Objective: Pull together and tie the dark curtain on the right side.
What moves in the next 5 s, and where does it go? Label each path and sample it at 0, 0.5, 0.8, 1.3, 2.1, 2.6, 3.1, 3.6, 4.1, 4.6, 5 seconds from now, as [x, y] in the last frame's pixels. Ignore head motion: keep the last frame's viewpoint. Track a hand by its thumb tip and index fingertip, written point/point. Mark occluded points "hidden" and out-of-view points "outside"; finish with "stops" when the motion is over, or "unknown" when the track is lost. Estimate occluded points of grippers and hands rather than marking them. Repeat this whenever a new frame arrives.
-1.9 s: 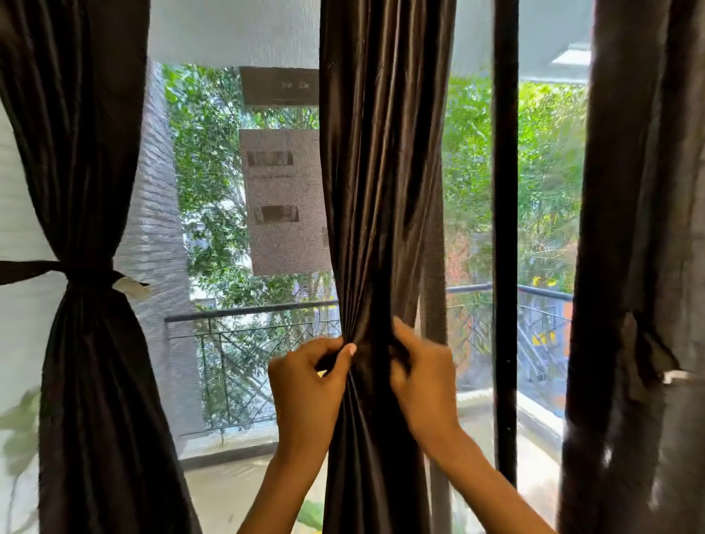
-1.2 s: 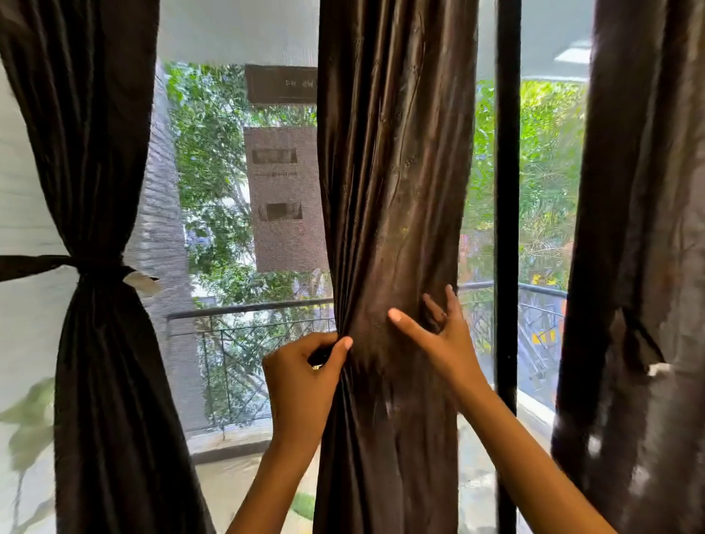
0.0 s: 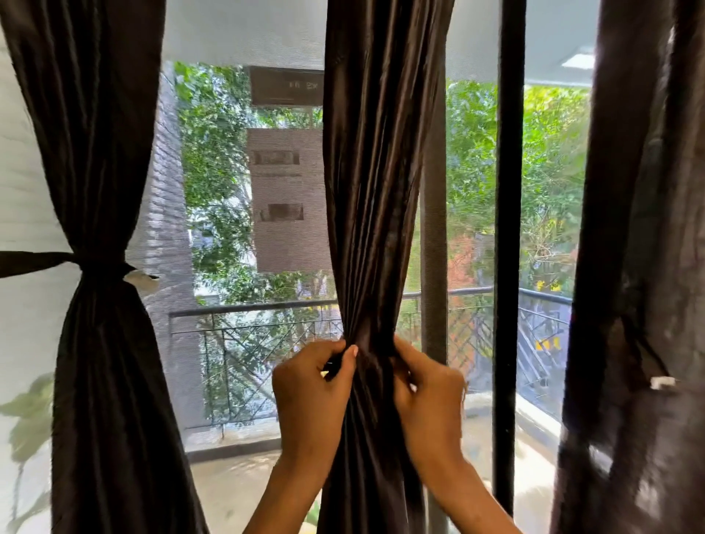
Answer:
dark brown curtain: [370, 264] [382, 254] [394, 256] [405, 247] [408, 273] [397, 286] [396, 286] [398, 279] [395, 272] [421, 270] [412, 269]
dark curtain tieback with white ends: hidden hidden hidden hidden [395, 358] [372, 350] [392, 347] [394, 340] [390, 337] [394, 326] [391, 324]
left hand: [354, 348]/[352, 339] [376, 349]/[384, 343] [368, 330]/[388, 340] [400, 352]/[401, 338] [389, 371]/[396, 346] [381, 337]/[369, 346] [407, 349]/[399, 342] [397, 344]/[395, 342] [381, 341]/[387, 322] [382, 328]/[387, 301] [385, 314]/[390, 306]
right hand: [395, 366]/[380, 323] [388, 396]/[370, 348] [367, 388]/[381, 343] [407, 379]/[390, 351] [424, 332]/[417, 339] [381, 404]/[384, 355] [412, 339]/[408, 334] [404, 353]/[402, 311] [412, 336]/[397, 315] [412, 338]/[417, 323] [423, 315]/[411, 324]

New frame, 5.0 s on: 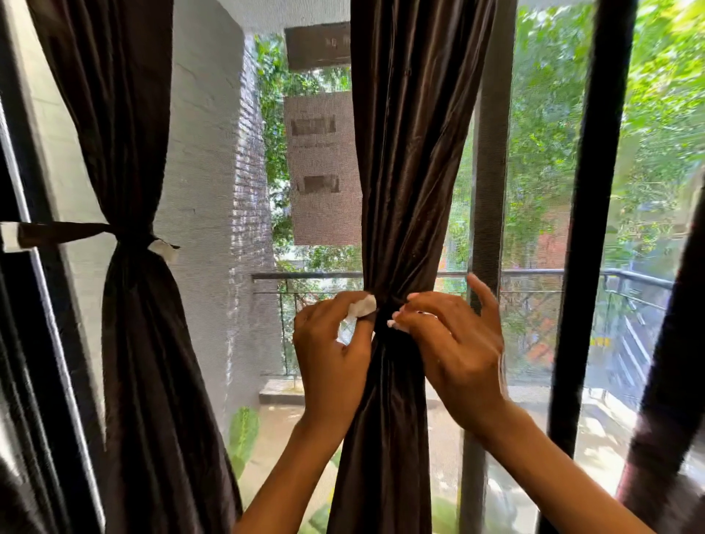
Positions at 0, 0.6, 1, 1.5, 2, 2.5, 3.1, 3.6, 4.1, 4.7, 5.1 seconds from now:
dark brown curtain: [402, 253] [399, 251] [402, 252] [397, 253] [390, 255] [402, 236] outside stops
dark brown curtain: [676, 391] [676, 391] [676, 391] [676, 391] [676, 391] [676, 391] [676, 391] [676, 391] [676, 391] outside outside
dark curtain tieback with white ends: [384, 314] [386, 322] [387, 321] [375, 319] [379, 320] [389, 322] [418, 319] [418, 319] hidden hidden hidden
left hand: [373, 303]/[379, 295] [372, 312]/[372, 305] [375, 311]/[375, 307] [356, 309]/[356, 311] [345, 304]/[349, 303] [354, 317]/[349, 330] [383, 291]/[380, 270] outside outside outside outside
right hand: [417, 307]/[407, 316] [426, 324]/[405, 322] [405, 320]/[408, 329] [398, 332]/[400, 343] [426, 339]/[421, 343] [419, 342]/[410, 331] [493, 327]/[485, 312] outside outside outside outside

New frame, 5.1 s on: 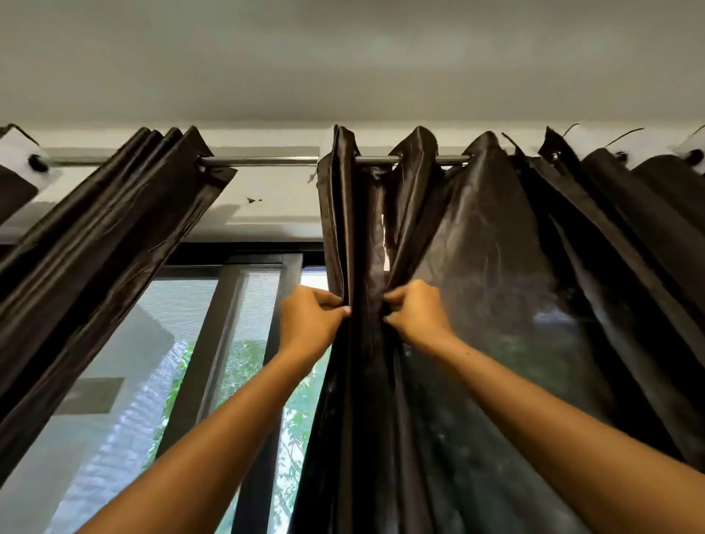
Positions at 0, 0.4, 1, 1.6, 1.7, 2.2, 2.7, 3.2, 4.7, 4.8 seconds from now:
dark brown curtain: [441, 336] [444, 359] [456, 334] [409, 346] [412, 343] [401, 337] [363, 338] [376, 335] [368, 337] [368, 334]
left hand: [350, 307]/[343, 304] [364, 333]/[330, 344] [348, 339]/[337, 323] [341, 318]/[329, 320] [334, 323]/[328, 316] [334, 337]/[326, 322] [335, 331]/[325, 332] [351, 342]/[340, 322] [351, 373]/[346, 358] [352, 367]/[347, 352]
right hand: [386, 317]/[375, 304] [355, 316]/[335, 309] [452, 289]/[453, 286] [334, 268]/[334, 277] [369, 259]/[377, 277] [394, 287]/[385, 296] [333, 282]/[336, 292] [422, 274]/[417, 272] [415, 392]/[399, 384] [417, 388]/[401, 372]

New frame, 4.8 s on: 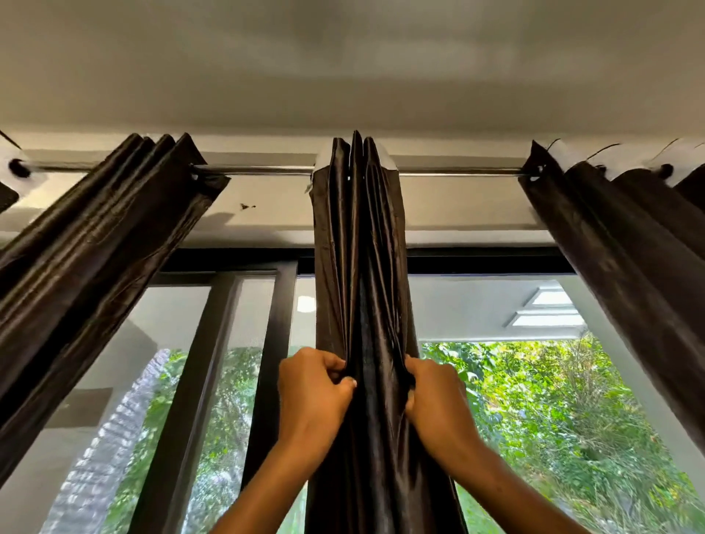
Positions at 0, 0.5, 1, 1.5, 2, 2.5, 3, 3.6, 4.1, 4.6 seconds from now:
dark brown curtain: [367, 341] [380, 351] outside outside outside outside outside outside outside outside
left hand: [356, 375]/[350, 360] [378, 529]/[369, 498] outside outside outside outside outside outside outside outside
right hand: [418, 394]/[401, 378] [436, 508]/[409, 420] outside unknown

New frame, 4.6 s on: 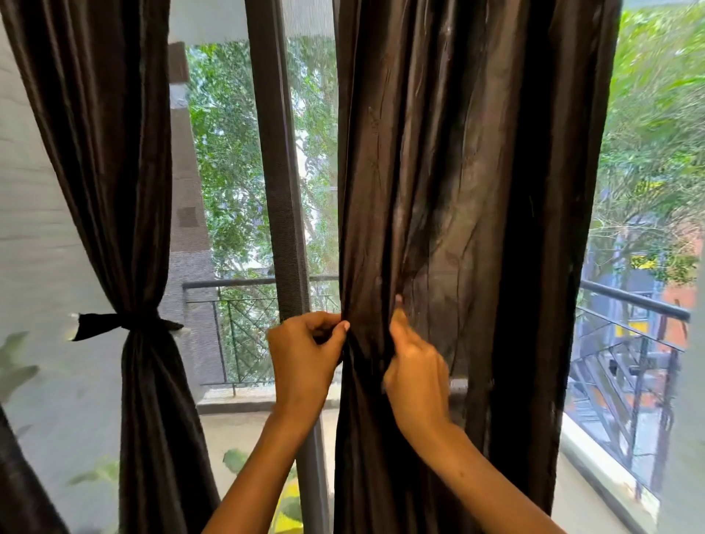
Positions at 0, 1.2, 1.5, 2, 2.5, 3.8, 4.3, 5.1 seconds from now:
dark brown curtain: [459, 264] [463, 268] [472, 271] [459, 249] [469, 222] [502, 205] [496, 219] [445, 201]
left hand: [348, 320]/[346, 313] [349, 318]/[346, 313] [359, 325]/[362, 315] [364, 318]/[365, 315] [400, 326]/[398, 321] [416, 327]/[415, 325] [432, 325]/[439, 321] [418, 324]/[419, 328]
right hand: [398, 370]/[392, 309] [404, 322]/[430, 285] [383, 359]/[367, 295] [367, 362]/[361, 314] [441, 344]/[434, 298] [450, 275]/[445, 233] [451, 401]/[425, 327] [499, 196]/[492, 138]

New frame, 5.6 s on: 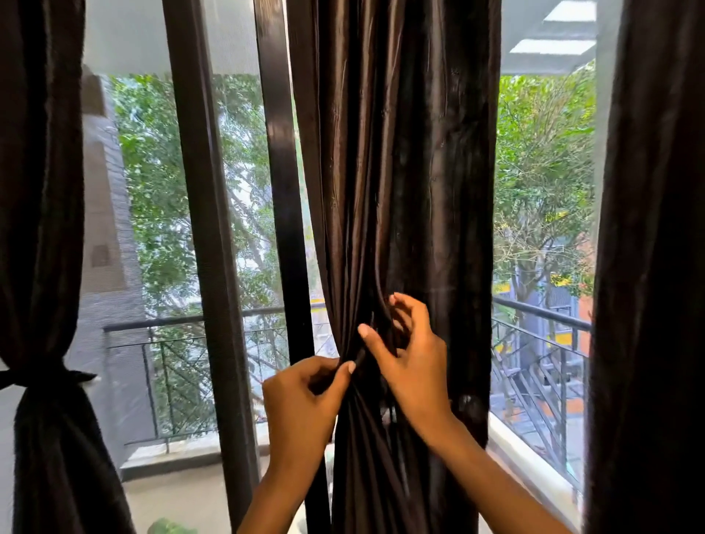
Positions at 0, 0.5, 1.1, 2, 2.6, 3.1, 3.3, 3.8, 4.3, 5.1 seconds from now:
dark brown curtain: [405, 264] [414, 284] [394, 271] [370, 284] [389, 252] [378, 246] [393, 263] [381, 280] [372, 277] [347, 276]
left hand: [352, 365]/[353, 362] [358, 367]/[361, 362] [331, 359]/[330, 351] [343, 367]/[345, 363] [345, 358]/[339, 357] [361, 361]/[360, 366] [369, 364]/[373, 368] [375, 362]/[374, 362] [355, 360]/[347, 354] [347, 375]/[342, 364]
right hand: [366, 325]/[387, 298] [385, 415]/[361, 357] [388, 187]/[453, 179] [366, 396]/[351, 349] [378, 234]/[444, 183] [402, 272]/[392, 258] [424, 349]/[406, 296] [403, 436]/[385, 363] [388, 338]/[404, 300] [370, 415]/[349, 382]

